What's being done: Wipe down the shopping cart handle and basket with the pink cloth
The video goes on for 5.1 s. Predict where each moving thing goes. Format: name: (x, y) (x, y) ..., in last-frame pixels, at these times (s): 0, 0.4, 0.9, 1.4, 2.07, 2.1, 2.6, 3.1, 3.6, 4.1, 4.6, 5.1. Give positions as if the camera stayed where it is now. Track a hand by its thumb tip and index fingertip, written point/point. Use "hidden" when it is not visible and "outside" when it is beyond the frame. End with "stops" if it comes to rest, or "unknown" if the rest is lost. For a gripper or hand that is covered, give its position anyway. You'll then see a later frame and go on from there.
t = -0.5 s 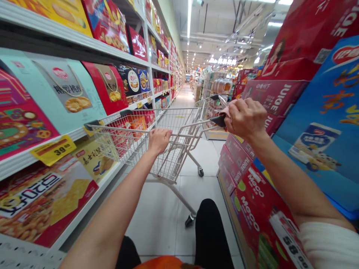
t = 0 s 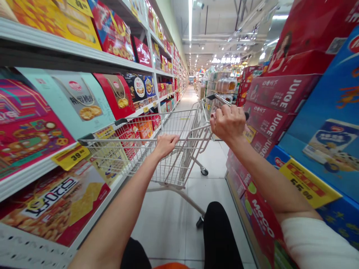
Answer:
metal shopping cart: (157, 146) (155, 146) (150, 150) stops
pink cloth: (214, 120) (197, 126) (206, 123) (203, 125) (221, 128) (221, 127) (208, 146) (203, 142) (199, 139) (201, 146) (201, 138) (207, 137)
right hand: (212, 115)/(214, 118) (186, 133)/(188, 131) (198, 130)/(201, 129) (198, 132)/(198, 128) (216, 139)/(212, 133) (217, 138)/(215, 131) (206, 153)/(201, 149) (202, 150)/(199, 146) (193, 148)/(193, 148) (196, 154)/(196, 155) (197, 147)/(196, 147) (200, 143)/(198, 140)

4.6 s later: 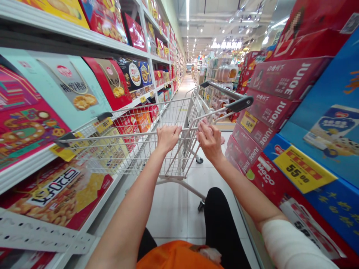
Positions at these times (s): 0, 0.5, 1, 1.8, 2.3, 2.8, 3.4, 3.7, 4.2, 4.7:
pink cloth: (204, 126) (210, 125) (213, 125) (217, 126) (204, 129) (183, 132) (204, 129) (178, 138) (195, 132) (161, 145)
left hand: (181, 128)/(179, 137) (179, 130)/(179, 132) (154, 135)/(152, 142) (159, 137)/(157, 144) (159, 137)/(157, 144) (159, 137)/(157, 144) (130, 141)/(130, 150) (135, 142)/(133, 150) (136, 142)/(133, 151) (139, 142)/(136, 151)
right hand: (199, 135)/(199, 135) (203, 131)/(201, 128) (212, 127)/(209, 122) (217, 128)/(214, 120) (203, 132)/(200, 125) (180, 138)/(175, 132) (202, 126)/(200, 126) (176, 137)/(174, 137) (195, 131)/(191, 127) (160, 147)/(155, 140)

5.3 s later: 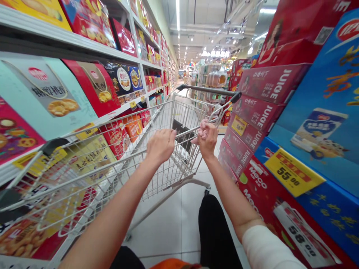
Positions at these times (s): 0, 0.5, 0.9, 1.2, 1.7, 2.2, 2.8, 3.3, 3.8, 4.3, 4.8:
metal shopping cart: (140, 153) (150, 146) (152, 146) (152, 146) (151, 149) (154, 149) (154, 148) (153, 151) (149, 150) stops
pink cloth: (201, 133) (191, 138) (198, 137) (206, 137) (206, 143) (204, 161) (202, 150) (188, 167) (182, 161) (179, 160) (170, 164)
left hand: (173, 133)/(174, 137) (186, 128)/(182, 138) (184, 131)/(180, 138) (183, 134)/(179, 139) (182, 135)/(178, 142) (182, 135)/(179, 142) (182, 136)/(179, 141) (182, 136)/(179, 141) (182, 136)/(179, 141) (158, 142)/(154, 149) (161, 140)/(155, 153)
right hand: (200, 132)/(202, 126) (191, 140)/(188, 135) (198, 140)/(194, 134) (205, 139)/(205, 132) (206, 146)/(205, 135) (206, 158)/(201, 152) (203, 152)/(202, 144) (186, 168)/(183, 162) (178, 165)/(176, 162) (175, 164)/(174, 159) (163, 170)/(166, 163)

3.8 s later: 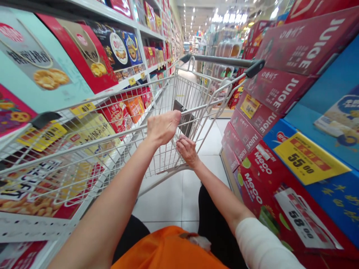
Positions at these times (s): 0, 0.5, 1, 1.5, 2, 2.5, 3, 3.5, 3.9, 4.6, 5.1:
metal shopping cart: (143, 129) (145, 130) (142, 129) (143, 131) (141, 130) (143, 128) (146, 129) (139, 134) (137, 136) (140, 134) (142, 134)
pink cloth: (181, 143) (179, 141) (169, 145) (166, 139) (163, 132) (163, 135) (166, 133) (165, 116) (177, 118) (172, 127) (165, 130)
left hand: (181, 113)/(179, 120) (154, 119)/(151, 128) (157, 117)/(152, 133) (158, 116)/(152, 134) (163, 112)/(163, 125) (167, 108)/(169, 124) (143, 118)/(147, 135) (149, 125)/(148, 136) (124, 135)/(119, 153) (131, 134)/(127, 147) (132, 134)/(128, 147)
right hand: (178, 146)/(176, 143) (174, 145)/(173, 140) (161, 151)/(164, 144) (157, 148)/(161, 140) (154, 142)/(158, 132) (159, 142)/(157, 134) (164, 140)/(162, 133) (163, 126)/(155, 118) (175, 120)/(171, 115) (170, 131)/(167, 125) (165, 132)/(162, 127)

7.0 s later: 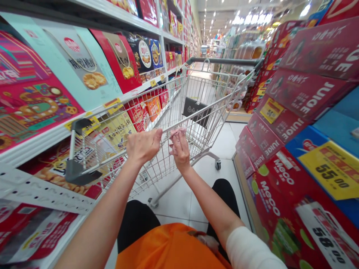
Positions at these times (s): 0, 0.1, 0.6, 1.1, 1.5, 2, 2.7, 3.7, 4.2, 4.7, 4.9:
metal shopping cart: (164, 130) (164, 128) (165, 128) (165, 128) (165, 126) (167, 127) (168, 124) (170, 121) (168, 122) (169, 121) (170, 122)
pink cloth: (177, 137) (176, 143) (176, 147) (185, 143) (190, 136) (179, 130) (174, 141) (172, 135) (169, 153) (166, 149) (168, 157)
left hand: (160, 130)/(155, 139) (160, 130)/(154, 139) (160, 130)/(154, 139) (160, 130)/(153, 139) (156, 132)/(152, 141) (146, 138)/(142, 150) (154, 135)/(151, 144) (145, 141)/(143, 158) (150, 141)/(145, 161) (155, 141)/(151, 161) (155, 139)/(151, 163)
right hand: (173, 145)/(170, 136) (175, 152)/(171, 145) (178, 152)/(172, 145) (183, 144)/(180, 141) (190, 138)/(186, 134) (177, 140)/(175, 130) (170, 146)/(167, 138) (171, 142)/(169, 133) (170, 157)/(166, 151) (165, 154)/(160, 146) (167, 158)/(163, 151)

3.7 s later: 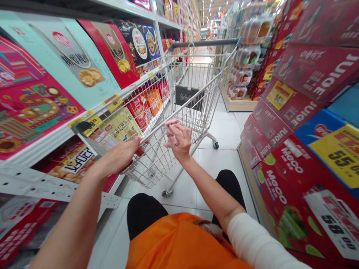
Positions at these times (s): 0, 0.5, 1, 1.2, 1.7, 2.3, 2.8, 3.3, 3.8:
pink cloth: (172, 129) (171, 148) (166, 143) (169, 151) (166, 155) (177, 118) (180, 125) (172, 154) (168, 159)
left hand: (142, 138)/(143, 154) (148, 137)/(146, 157) (153, 137)/(151, 157) (153, 135)/(152, 158) (153, 134)/(154, 158) (123, 149)/(138, 160) (133, 150)/(145, 159) (144, 149)/(152, 157) (145, 152)/(155, 157)
right hand: (171, 136)/(168, 128) (171, 152)/(167, 146) (166, 149)/(160, 142) (168, 153)/(164, 146) (167, 158)/(162, 154) (176, 122)/(167, 121) (181, 126)/(173, 115) (174, 154)/(175, 141) (171, 161)/(170, 150)

